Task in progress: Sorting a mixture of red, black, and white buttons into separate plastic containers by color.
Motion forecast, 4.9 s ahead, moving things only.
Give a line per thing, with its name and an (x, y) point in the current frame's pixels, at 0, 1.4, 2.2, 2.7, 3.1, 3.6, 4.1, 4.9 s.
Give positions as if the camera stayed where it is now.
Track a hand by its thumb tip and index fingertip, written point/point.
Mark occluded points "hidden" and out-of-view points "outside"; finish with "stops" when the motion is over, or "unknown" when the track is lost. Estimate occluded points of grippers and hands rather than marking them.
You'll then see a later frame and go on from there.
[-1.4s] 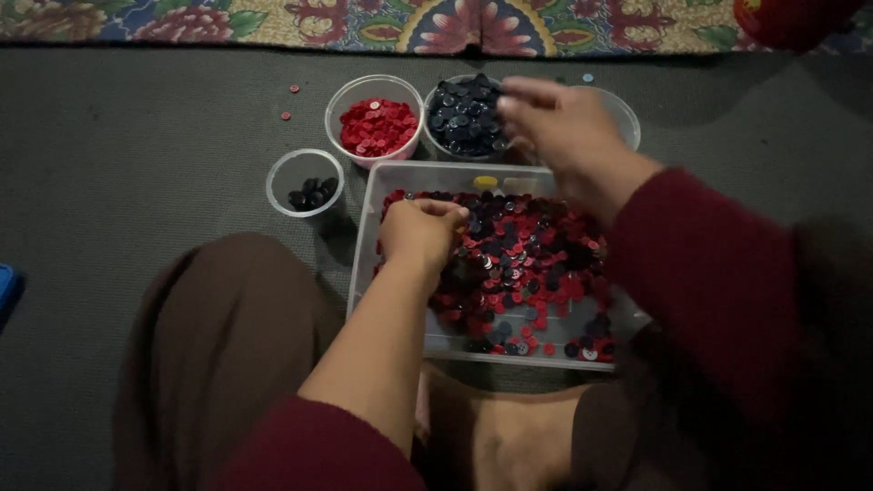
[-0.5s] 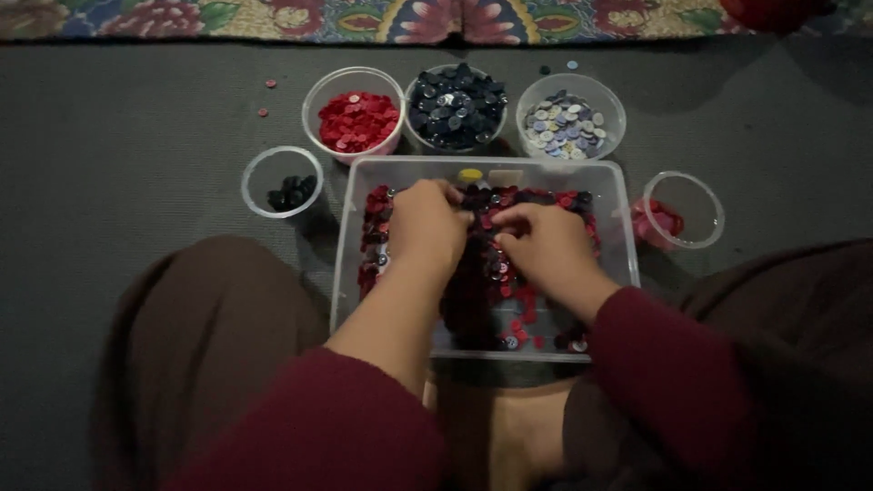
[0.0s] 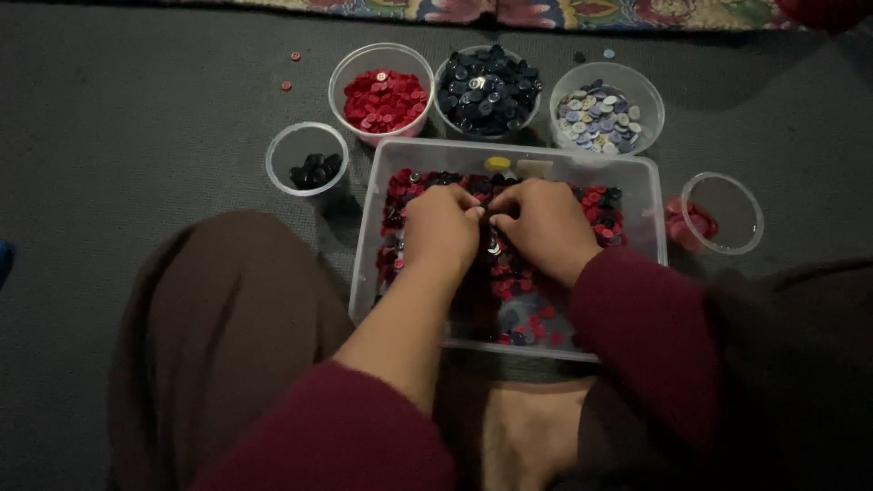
pile of mixed red and black buttons: (496, 245) (498, 249) (495, 245) (506, 240) (501, 229) (511, 226) (504, 228) (504, 228)
left hand: (474, 216)/(473, 210) (452, 257)/(450, 247) (481, 317)/(450, 277) (454, 221)/(443, 205) (476, 237)/(464, 218) (517, 230)/(496, 224) (514, 216)/(512, 210) (421, 135)/(416, 134)
right hand: (502, 220)/(496, 208) (525, 283)/(528, 247) (524, 341)/(537, 307) (573, 233)/(574, 206) (570, 265)/(566, 223) (554, 258)/(547, 235) (564, 256)/(556, 238) (550, 269)/(543, 250)

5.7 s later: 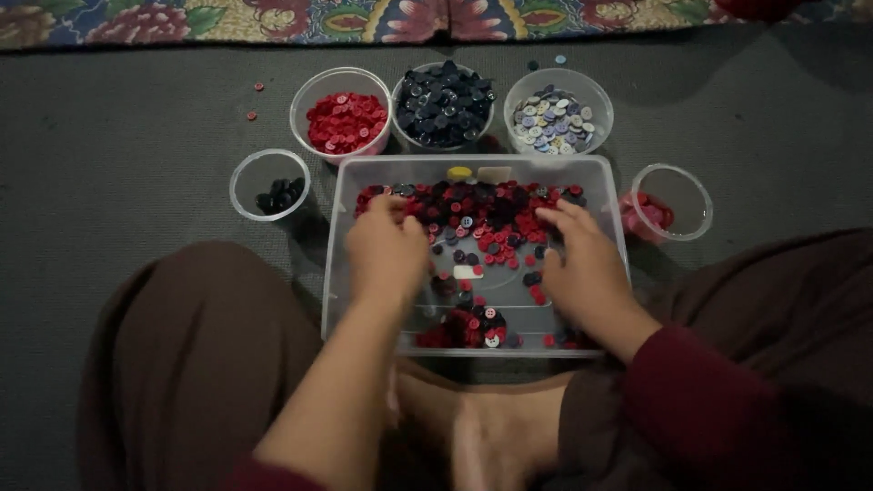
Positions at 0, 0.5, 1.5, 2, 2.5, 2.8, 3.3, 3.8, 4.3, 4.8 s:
left hand: (407, 222)/(404, 210) (424, 284)/(403, 264) (426, 258)/(428, 246) (362, 127)/(324, 109) (480, 263)/(474, 243) (471, 275)/(478, 255) (440, 272)/(433, 254) (434, 274)/(429, 254) (393, 254)/(397, 246) (472, 268)/(458, 249)
right hand: (551, 257)/(535, 214) (538, 265)/(524, 230) (508, 259)/(517, 219) (497, 280)/(501, 238) (510, 266)/(511, 251) (518, 266)/(523, 258) (530, 259)/(535, 251) (383, 76)/(378, 63) (499, 267)/(499, 243) (491, 277)/(474, 242)

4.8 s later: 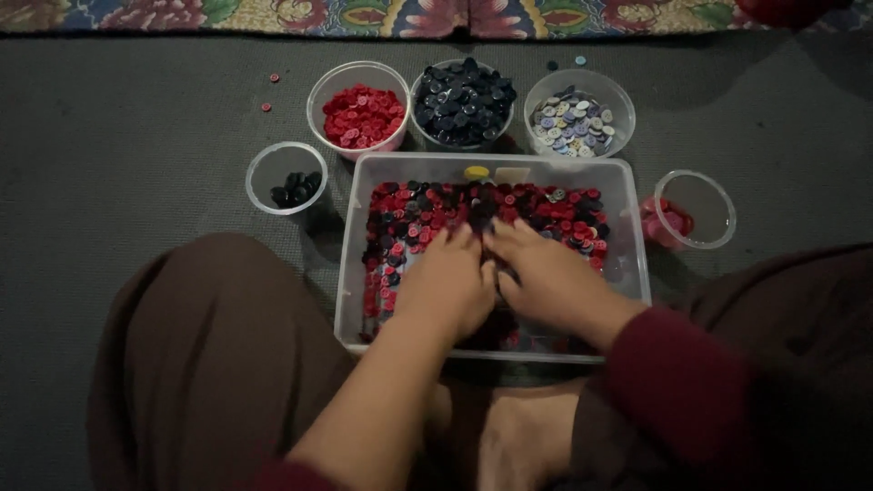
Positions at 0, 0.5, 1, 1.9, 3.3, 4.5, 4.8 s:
pile of mixed red and black buttons: (480, 232) (486, 238) (482, 233) (479, 242) (489, 266) stops
left hand: (486, 269)/(471, 249) (411, 216)/(407, 207) (472, 250)/(472, 233) (484, 286)/(432, 240) (497, 334)/(445, 271) (494, 262)/(483, 249) (485, 265)/(479, 252)
right hand: (504, 278)/(487, 242) (518, 247)/(520, 243) (509, 259)/(505, 246) (540, 257)/(527, 232) (504, 289)/(517, 230) (543, 247)/(540, 229) (514, 222)/(547, 196)

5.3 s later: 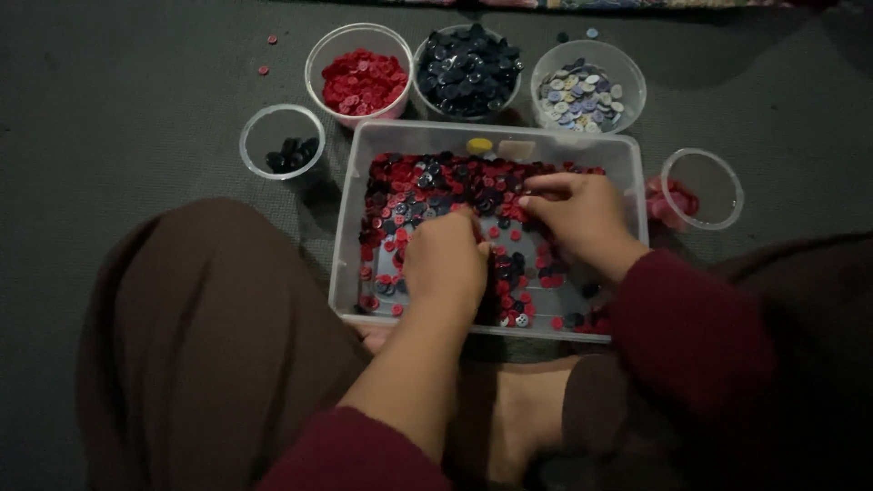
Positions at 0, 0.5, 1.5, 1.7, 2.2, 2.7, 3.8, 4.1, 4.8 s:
pile of mixed red and black buttons: (471, 221) (471, 221) (471, 221) (471, 221) (471, 221) (481, 224) (474, 229) (478, 232) (474, 239)
left hand: (485, 250)/(471, 236) (533, 233)/(518, 209) (385, 112)/(364, 97) (370, 113)/(344, 88) (421, 222)/(412, 201) (494, 259)/(470, 222) (480, 252)/(477, 236) (461, 250)/(452, 234) (472, 223)/(478, 223)
right hand: (524, 208)/(524, 189) (529, 214)/(532, 192) (530, 253)/(525, 240) (528, 255)/(520, 240) (449, 97)/(450, 82) (506, 266)/(493, 230) (567, 241)/(552, 213) (519, 241)/(518, 214) (514, 222)/(511, 214)

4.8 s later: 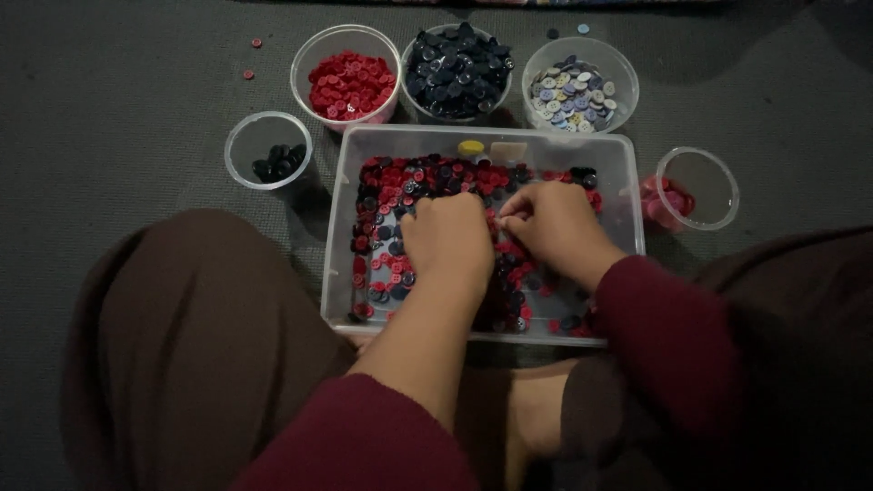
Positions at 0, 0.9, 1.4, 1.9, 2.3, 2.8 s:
left hand: (467, 229)/(473, 228) (393, 153)/(393, 145) (387, 189)/(378, 178) (460, 265)/(396, 236) (482, 307)/(455, 280) (451, 239)/(442, 223)
right hand: (509, 226)/(506, 218) (523, 242)/(521, 233) (451, 178)/(456, 179) (547, 262)/(559, 233) (493, 336)/(513, 313) (554, 253)/(550, 227)

